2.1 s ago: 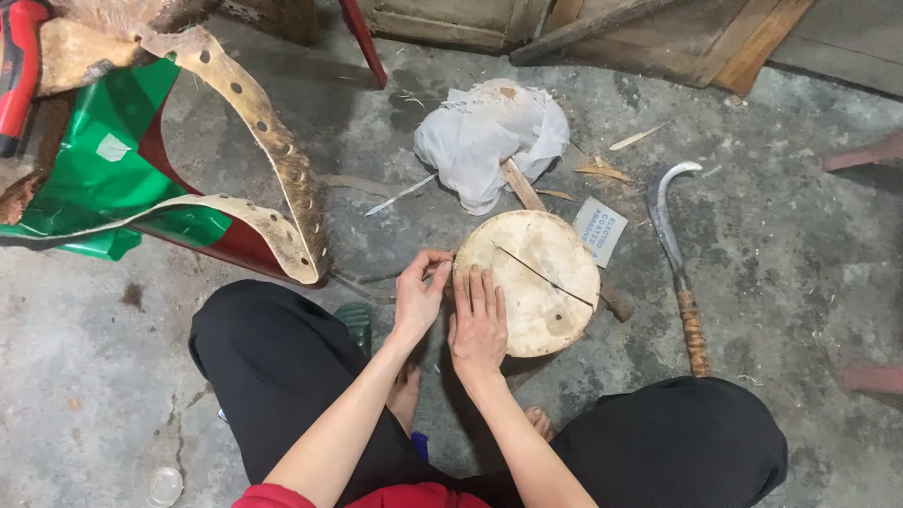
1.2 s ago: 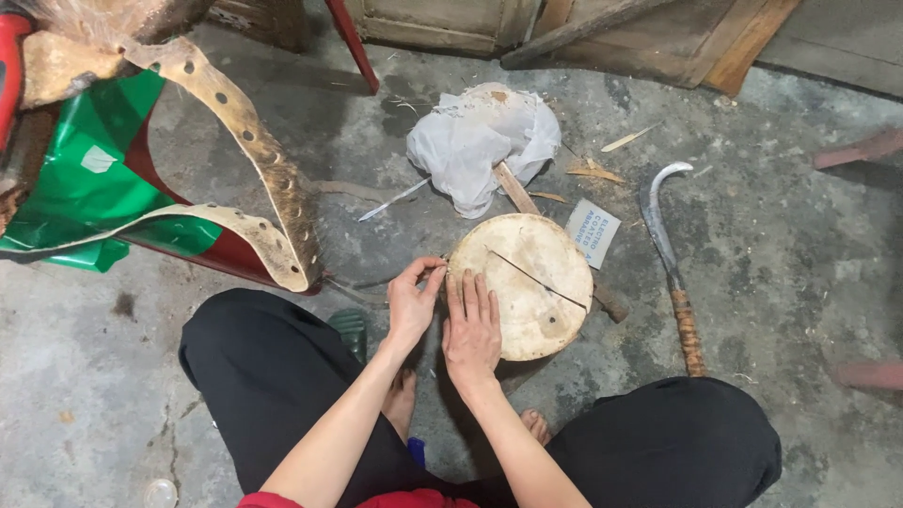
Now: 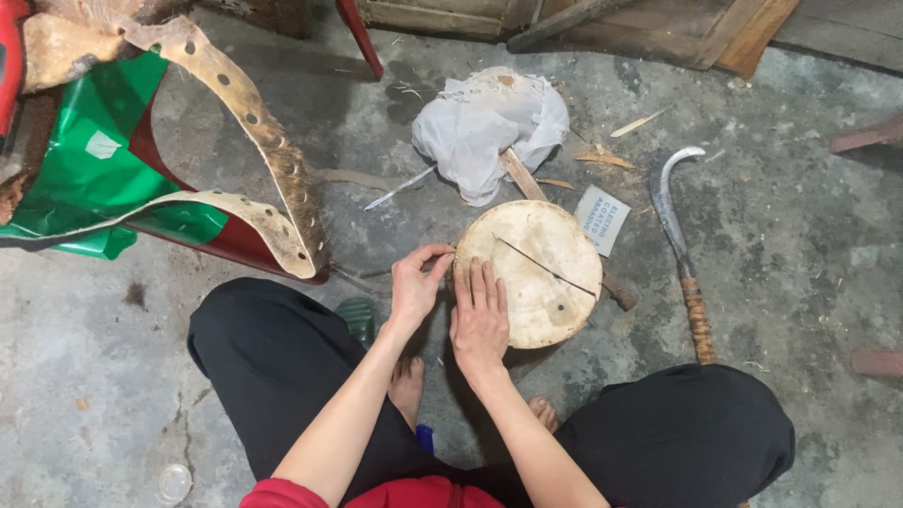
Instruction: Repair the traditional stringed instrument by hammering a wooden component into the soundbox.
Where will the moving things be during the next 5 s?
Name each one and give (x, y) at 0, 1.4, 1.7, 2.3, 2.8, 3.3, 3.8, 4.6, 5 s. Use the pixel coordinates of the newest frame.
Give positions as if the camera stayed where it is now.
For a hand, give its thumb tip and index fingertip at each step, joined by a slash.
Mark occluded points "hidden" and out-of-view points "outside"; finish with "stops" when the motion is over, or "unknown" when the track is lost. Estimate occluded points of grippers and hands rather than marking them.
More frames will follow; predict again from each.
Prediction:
left hand: (450, 256)/(453, 251) (442, 256)/(448, 251) (438, 259)/(443, 254) (438, 260)/(442, 258) (431, 258)/(434, 255) (449, 258)/(451, 254) (448, 258)/(454, 254) (457, 263)/(462, 259) (455, 264)/(461, 260)

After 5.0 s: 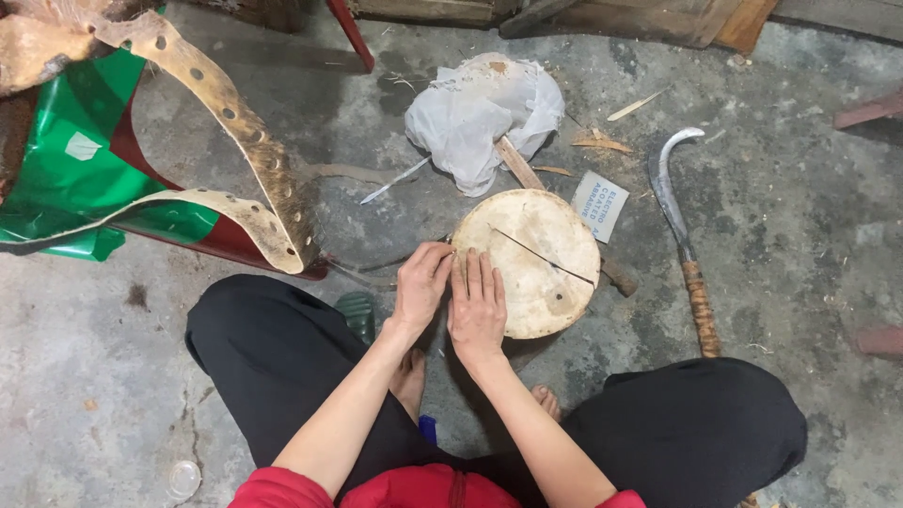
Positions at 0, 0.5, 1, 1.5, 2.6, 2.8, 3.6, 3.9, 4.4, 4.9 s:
wooden-handled claw hammer: (618, 278) (618, 278) (618, 278) (551, 345) (415, 347) (404, 337) (418, 325) stops
right hand: (454, 295)/(455, 260) (477, 287)/(499, 257) (577, 311)/(584, 315) (569, 320)/(580, 324) (471, 350)/(478, 344) (468, 344)/(475, 338) (472, 348)/(483, 326) (475, 356)/(488, 338) (471, 353)/(483, 331) (470, 350)/(479, 333)

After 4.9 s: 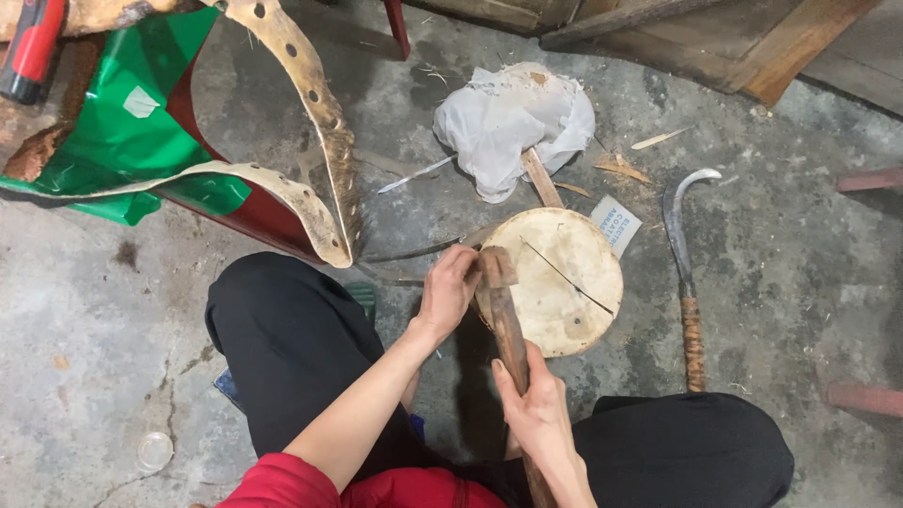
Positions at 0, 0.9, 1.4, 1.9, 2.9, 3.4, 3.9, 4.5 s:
wooden-handled claw hammer: (512, 353) (515, 353) (517, 351) (515, 351) (537, 344) (677, 354) (613, 382) (557, 374)
right hand: (498, 366)/(506, 348) (499, 363)/(506, 347) (498, 362)/(506, 347) (498, 359)/(503, 343) (519, 351)/(518, 339) (662, 322)/(646, 314) (614, 345)/(619, 349) (562, 345)/(592, 345)

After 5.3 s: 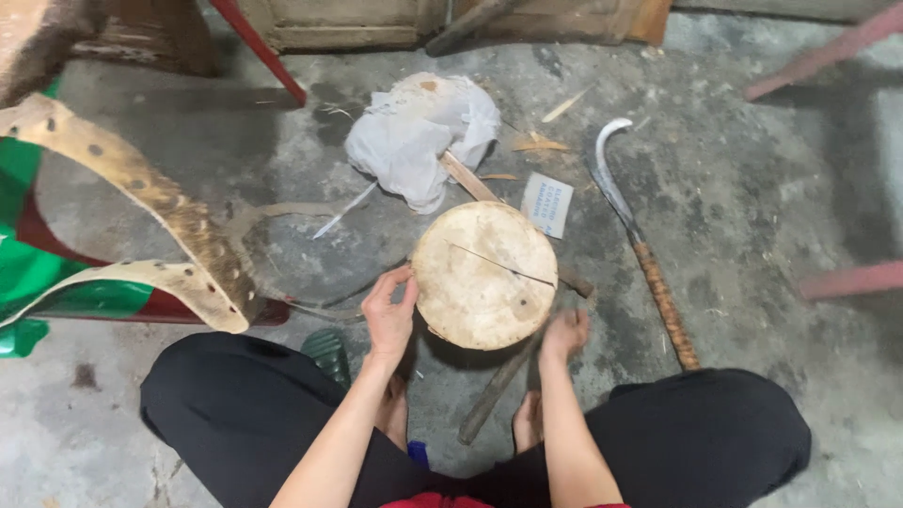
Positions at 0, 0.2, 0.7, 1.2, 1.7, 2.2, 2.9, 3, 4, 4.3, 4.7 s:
wooden-handled claw hammer: (512, 365) (512, 365) (512, 365) (512, 365) (512, 365) (512, 365) (512, 365) (512, 365) (571, 340) (625, 312) (445, 361)
left hand: (411, 280)/(413, 277) (411, 276)/(412, 273) (409, 279)/(410, 276) (409, 279)/(409, 277) (407, 279)/(408, 278) (408, 279)/(409, 278) (409, 279)/(409, 278) (409, 278)/(409, 276) (406, 276)/(405, 272) (401, 279)/(399, 281) (401, 286)/(395, 261)
right hand: (571, 311)/(579, 310) (587, 269)/(570, 260) (553, 267)/(545, 250) (553, 266)/(544, 249) (559, 268)/(552, 254) (560, 265)/(550, 250) (582, 272)/(563, 249) (599, 290)/(578, 268) (580, 306)/(595, 316) (625, 293)/(617, 291) (442, 379)/(447, 389)

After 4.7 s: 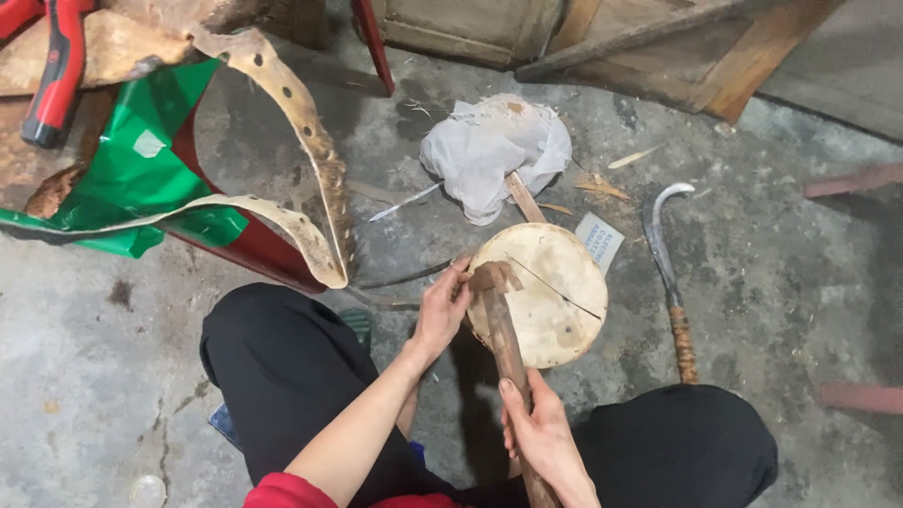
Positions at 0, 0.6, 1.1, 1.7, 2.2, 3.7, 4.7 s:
wooden-handled claw hammer: (509, 364) (513, 359) (513, 357) (509, 362) (508, 362) (517, 361) (616, 312)
left hand: (468, 284)/(471, 259) (470, 286)/(472, 271) (471, 283)/(470, 279) (470, 286)/(467, 285) (470, 284)/(471, 270) (470, 285)/(471, 281) (473, 281)/(476, 275)
right hand: (504, 380)/(504, 391) (506, 382)/(505, 384) (506, 382)/(505, 380) (502, 379)/(499, 378) (502, 387)/(500, 378) (510, 386)/(507, 381) (604, 340)/(618, 346)

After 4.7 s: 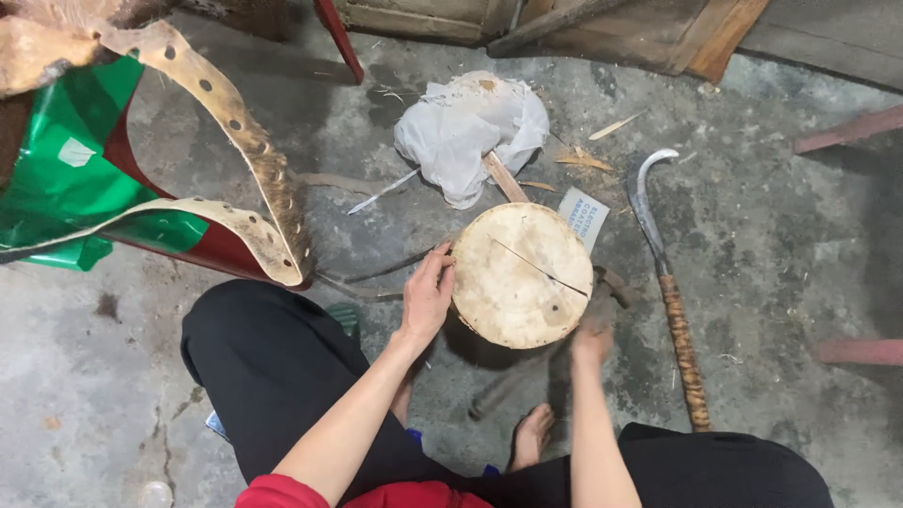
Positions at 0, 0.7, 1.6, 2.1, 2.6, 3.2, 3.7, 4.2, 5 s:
left hand: (449, 269)/(452, 263) (436, 269)/(439, 249) stops
right hand: (592, 318)/(607, 324) (447, 293)/(462, 276) (452, 285)/(453, 282) (454, 284)/(454, 280) (452, 286)/(455, 280) (451, 258)/(452, 253) stops

